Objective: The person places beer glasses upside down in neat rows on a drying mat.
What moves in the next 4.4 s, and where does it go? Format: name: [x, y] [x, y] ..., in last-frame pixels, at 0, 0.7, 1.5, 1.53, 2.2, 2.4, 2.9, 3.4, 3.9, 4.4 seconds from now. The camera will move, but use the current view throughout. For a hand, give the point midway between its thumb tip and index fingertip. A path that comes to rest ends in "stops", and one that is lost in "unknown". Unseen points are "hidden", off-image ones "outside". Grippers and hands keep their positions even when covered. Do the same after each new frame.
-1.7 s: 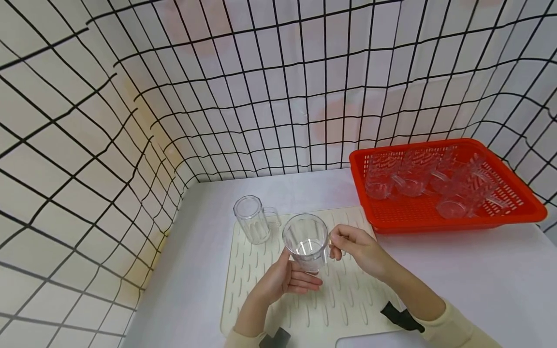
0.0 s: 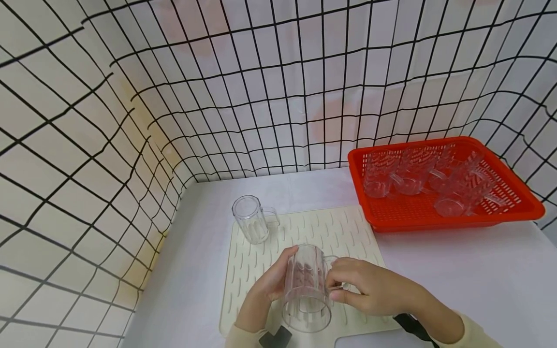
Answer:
clear glass beer mug: [307, 287] [311, 279] [308, 267] [308, 267] [307, 265] [309, 267] [305, 259] [301, 235] [296, 220] [293, 216]
left hand: [312, 253] [304, 247] [306, 250] [306, 250] [311, 255] [311, 256] [303, 247] [294, 226] [288, 214] [287, 208]
right hand: [333, 296] [350, 230] [338, 240] [337, 240] [337, 257] [337, 259] [332, 253] [324, 232] [317, 218] [314, 212]

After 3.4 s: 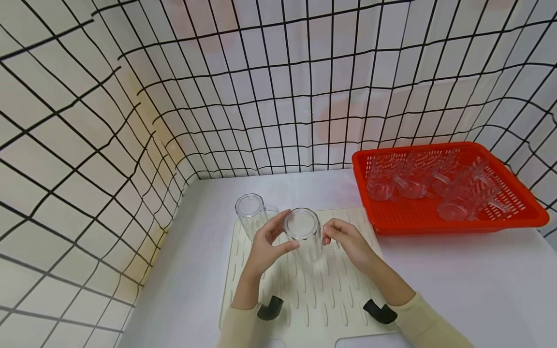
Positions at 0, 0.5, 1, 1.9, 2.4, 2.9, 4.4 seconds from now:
clear glass beer mug: [305, 235] [300, 220] [297, 216] stops
left hand: [297, 226] [292, 213] [291, 208] [289, 206] [280, 214] [273, 242] [270, 292]
right hand: [327, 232] [321, 218] [317, 212] [316, 210] [323, 205] [339, 207] [448, 185]

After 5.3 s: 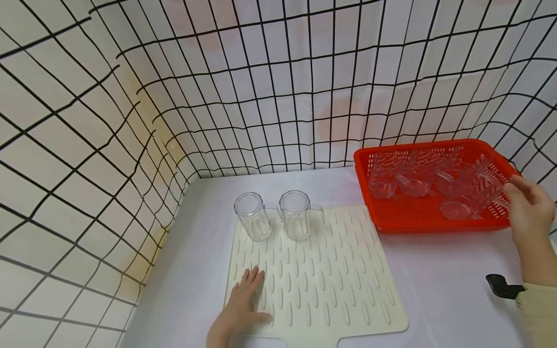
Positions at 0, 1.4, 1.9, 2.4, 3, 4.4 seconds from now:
clear glass beer mug: [469, 194] hidden hidden hidden [471, 186] [445, 192]

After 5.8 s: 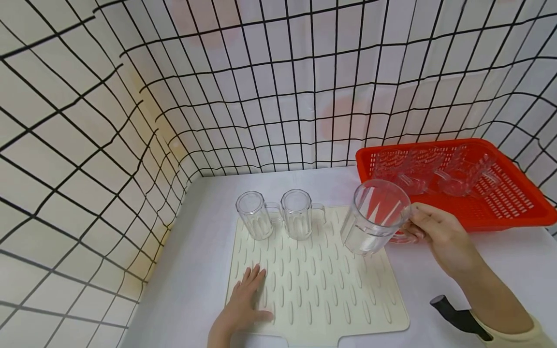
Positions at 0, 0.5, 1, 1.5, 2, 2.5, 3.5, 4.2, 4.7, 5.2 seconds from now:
clear glass beer mug: [374, 217] [348, 234] [335, 242] [332, 243] [332, 243] [330, 241] [318, 272] [319, 274] [317, 268] [318, 263]
right hand: [409, 218] [382, 235] [367, 242] [364, 241] [362, 241] [360, 246] [343, 291] [346, 259] [353, 225] [345, 233]

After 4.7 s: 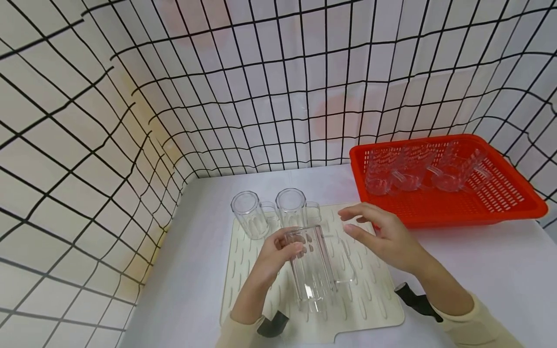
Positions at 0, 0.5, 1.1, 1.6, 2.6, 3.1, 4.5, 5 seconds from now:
clear glass beer mug: [312, 266] [311, 261] [316, 255] [322, 248] [338, 214] [336, 206] stops
left hand: [306, 237] [304, 232] [312, 235] [320, 236] [334, 203] [337, 193] [337, 187] [330, 196]
right hand: [345, 222] [337, 230] [341, 243] [346, 242] [361, 216] [354, 212] [355, 214] [366, 213]

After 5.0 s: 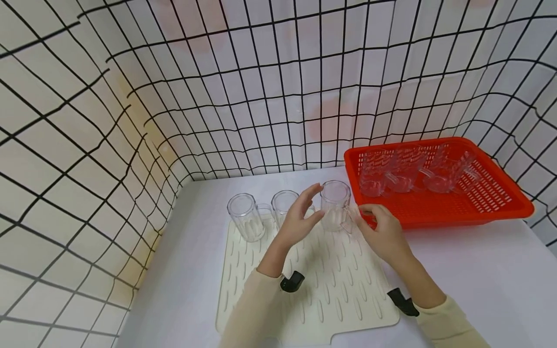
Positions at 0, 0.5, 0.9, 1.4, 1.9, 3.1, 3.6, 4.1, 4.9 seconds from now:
clear glass beer mug: [373, 175] [373, 175] [373, 175] [373, 175] [373, 175] [372, 176] [375, 179] [379, 182] [385, 180]
left hand: [325, 197] [308, 226] [282, 247] [253, 266] [250, 286] [252, 296] stops
right hand: [360, 213] [374, 209] [382, 204] [391, 190] [396, 175] [386, 180] [385, 184] [390, 181] [399, 180]

